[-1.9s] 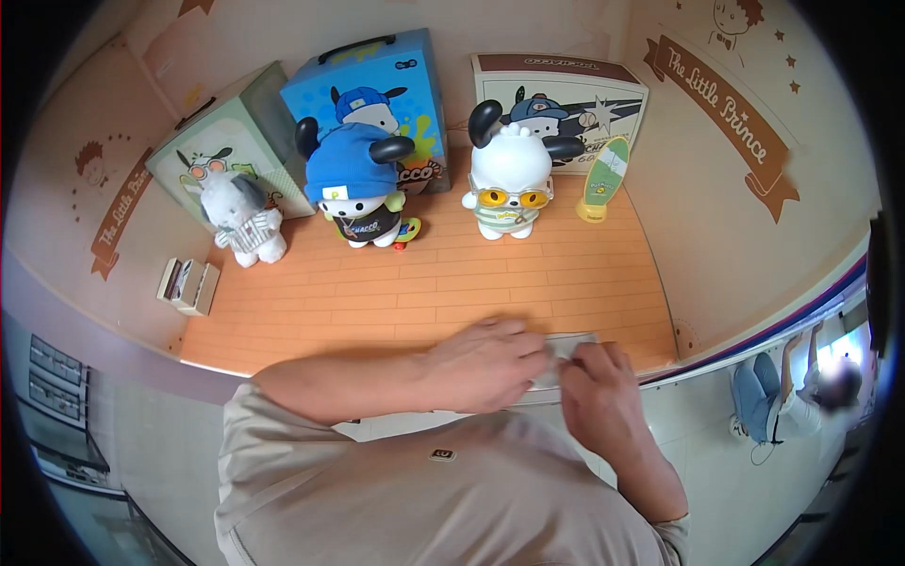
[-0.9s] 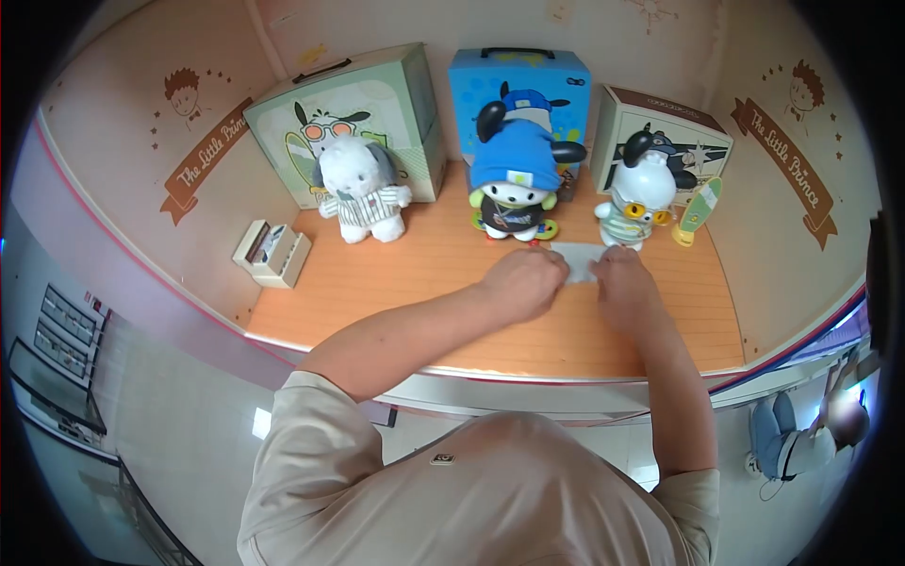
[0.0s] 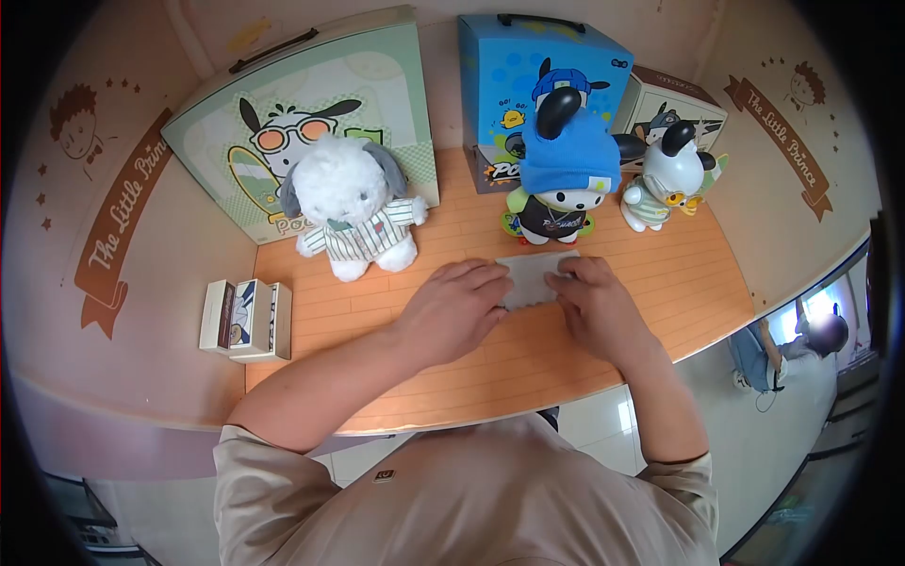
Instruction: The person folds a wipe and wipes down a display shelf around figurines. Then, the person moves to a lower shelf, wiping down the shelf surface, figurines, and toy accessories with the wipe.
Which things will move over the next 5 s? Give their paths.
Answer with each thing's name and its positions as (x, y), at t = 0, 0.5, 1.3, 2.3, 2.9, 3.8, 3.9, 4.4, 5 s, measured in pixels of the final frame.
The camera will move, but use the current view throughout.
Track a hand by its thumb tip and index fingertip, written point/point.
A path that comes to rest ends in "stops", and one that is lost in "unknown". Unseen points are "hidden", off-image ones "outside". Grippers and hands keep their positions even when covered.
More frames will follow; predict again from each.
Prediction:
white wipe: (534, 279) (527, 281) (478, 303) (464, 316) (392, 390) (360, 318) (351, 327) (312, 304) (311, 395)
left hand: (501, 316)/(506, 295) (496, 323)/(494, 302) (446, 325)/(444, 317) (448, 352)/(445, 342) (385, 419)/(389, 406) (356, 347)/(348, 321) (352, 353)/(344, 329) (337, 343)/(319, 319) (337, 433)/(325, 413)
right hand: (568, 302)/(550, 287) (551, 306)/(543, 291) (502, 326)/(492, 317) (480, 347)/(486, 339) (427, 413)/(422, 400) (389, 334)/(388, 330) (380, 346)/(379, 343) (344, 322)/(344, 318) (354, 422)/(337, 411)

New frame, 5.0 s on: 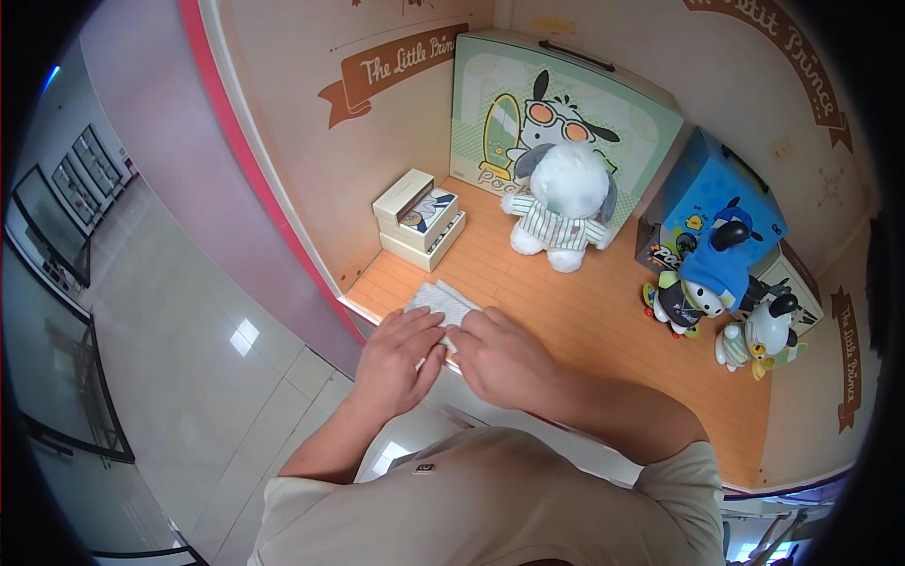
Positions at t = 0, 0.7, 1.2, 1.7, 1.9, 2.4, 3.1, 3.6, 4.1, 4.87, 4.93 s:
white wipe: (443, 308) (395, 275) (417, 307) (486, 284) (484, 279) (483, 267) (482, 275) stops
left hand: (438, 352)/(442, 330) (387, 310)/(387, 295) (419, 344)/(420, 327) (486, 325)/(485, 302) (486, 323)/(482, 297) (490, 318)/(478, 287) (488, 318)/(473, 295) (490, 317)/(477, 287) stops
right hand: (461, 352)/(454, 334) (413, 333)/(408, 298) (432, 359)/(433, 348) (504, 318)/(508, 314) (500, 315)/(505, 310) (502, 309)/(504, 299) (498, 313)/(502, 304) (498, 310)/(505, 302) (498, 310)/(507, 298) stops

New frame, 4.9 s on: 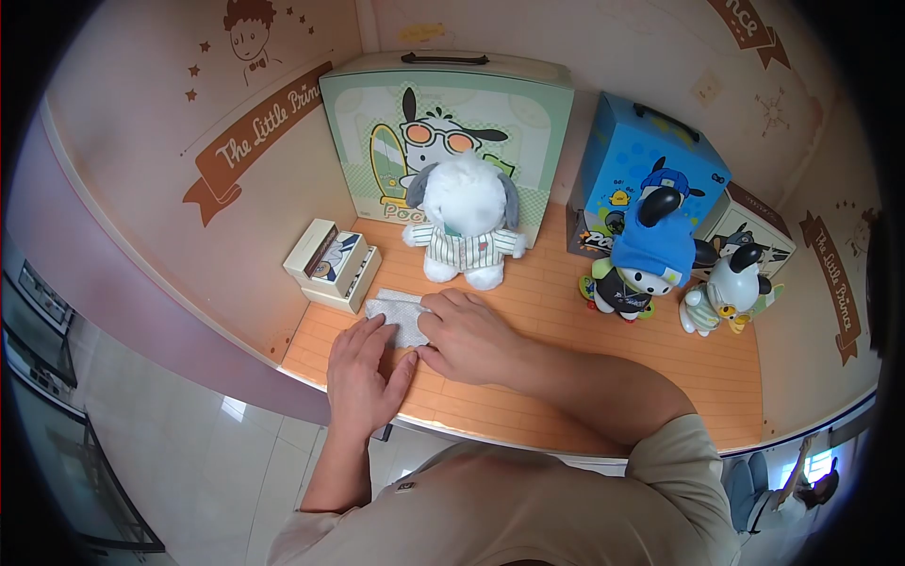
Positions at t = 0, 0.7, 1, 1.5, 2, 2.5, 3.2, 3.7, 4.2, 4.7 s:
white wipe: (399, 317) (399, 317) (399, 317) (398, 316) (402, 306) (409, 293) (407, 298) (398, 338) (400, 382) (486, 336)

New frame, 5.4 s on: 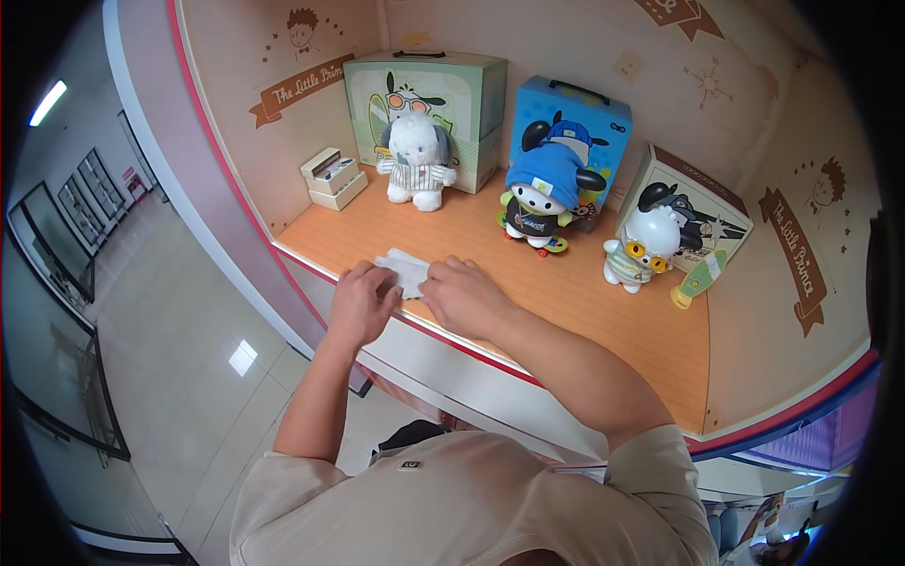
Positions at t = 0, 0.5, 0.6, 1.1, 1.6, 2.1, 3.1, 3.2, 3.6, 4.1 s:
white wipe: (406, 272) (451, 232) (453, 231) (475, 260) (503, 311) (541, 281) (593, 373) (601, 368) (613, 325) (621, 311)
left hand: (396, 292)/(392, 281) (445, 260)/(436, 238) (451, 260)/(439, 236) (478, 292)/(459, 273) (496, 322)/(490, 310) (533, 310)/(526, 287) (580, 366)/(569, 359) (587, 363)/(576, 355) (593, 339)/(591, 322) (591, 336)/(597, 310)
right hand: (431, 298)/(432, 293) (469, 262)/(468, 255) (473, 263)/(471, 255) (497, 282)/(502, 284) (524, 318)/(529, 320) (565, 295)/(565, 295) (605, 381)/(609, 382) (614, 378)/(618, 379) (628, 345)/(634, 336) (634, 339)/(641, 322)

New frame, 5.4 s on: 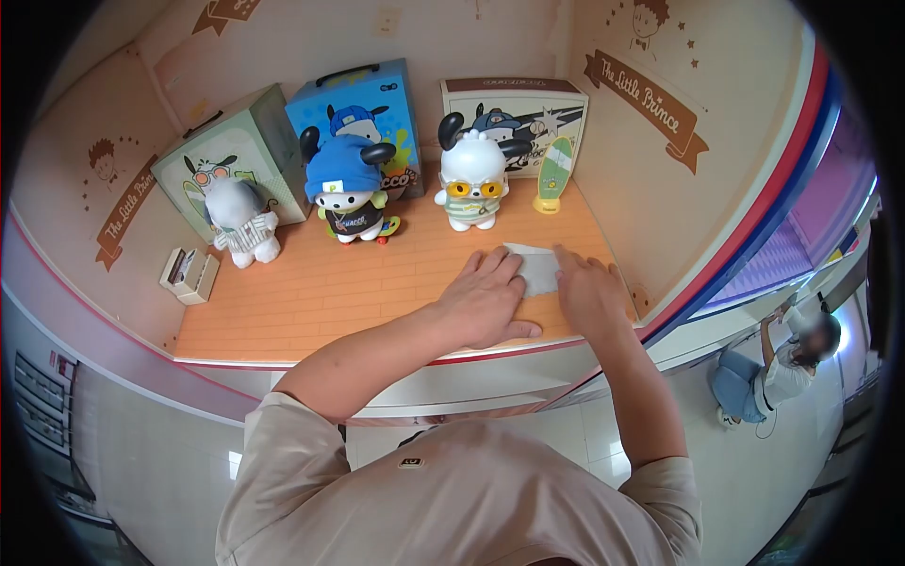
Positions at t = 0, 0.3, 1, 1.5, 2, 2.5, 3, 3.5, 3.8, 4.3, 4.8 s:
white wipe: (536, 270) (535, 248) (549, 224) (557, 221) (571, 232) (584, 264) (599, 306) (598, 308) (526, 310) (325, 327) (221, 335)
left hand: (532, 330)/(513, 286) (545, 306)/(519, 265) (561, 291)/(540, 241) (568, 287)/(553, 233) (568, 296)/(560, 247) (565, 311)/(567, 280) (573, 329)/(580, 309) (567, 329)/(566, 316) (502, 344)/(499, 330) (308, 365)/(310, 340) (207, 364)/(209, 346)
right hand: (566, 275)/(566, 257) (567, 255)/(563, 237) (553, 239)/(560, 237) (562, 232)/(571, 229) (573, 247)/(582, 245) (587, 282)/(598, 271) (598, 328)/(607, 315) (589, 330)/(597, 317) (522, 338)/(532, 320) (332, 355)/(336, 329) (230, 355)/(229, 335)

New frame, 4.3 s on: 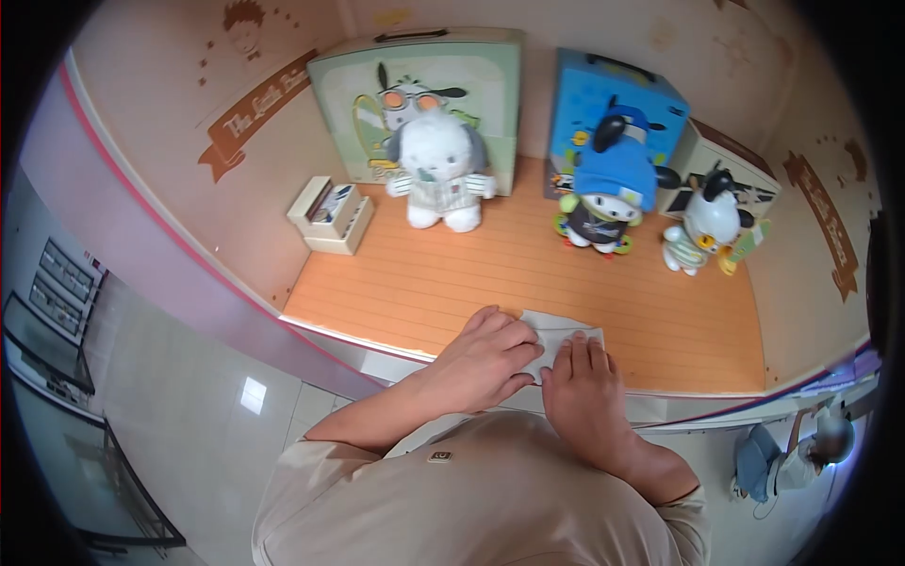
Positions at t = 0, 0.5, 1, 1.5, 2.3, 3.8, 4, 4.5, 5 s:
white wipe: (557, 341) (382, 309) (317, 287) (300, 277) (426, 277) (498, 233) stops
left hand: (525, 380)/(538, 353) (352, 343)/(361, 321) (297, 317)/(305, 287) (308, 310)/(308, 275) (305, 302)/(303, 281) (297, 211)/(291, 165) (310, 211)/(305, 169) (332, 191)/(332, 153) (314, 172)/(317, 135)
right hand: (549, 371)/(569, 345) (386, 337)/(393, 311) (318, 315)/(319, 302) (313, 309)/(313, 295) (445, 294)/(455, 286) (515, 248)/(523, 239) stops

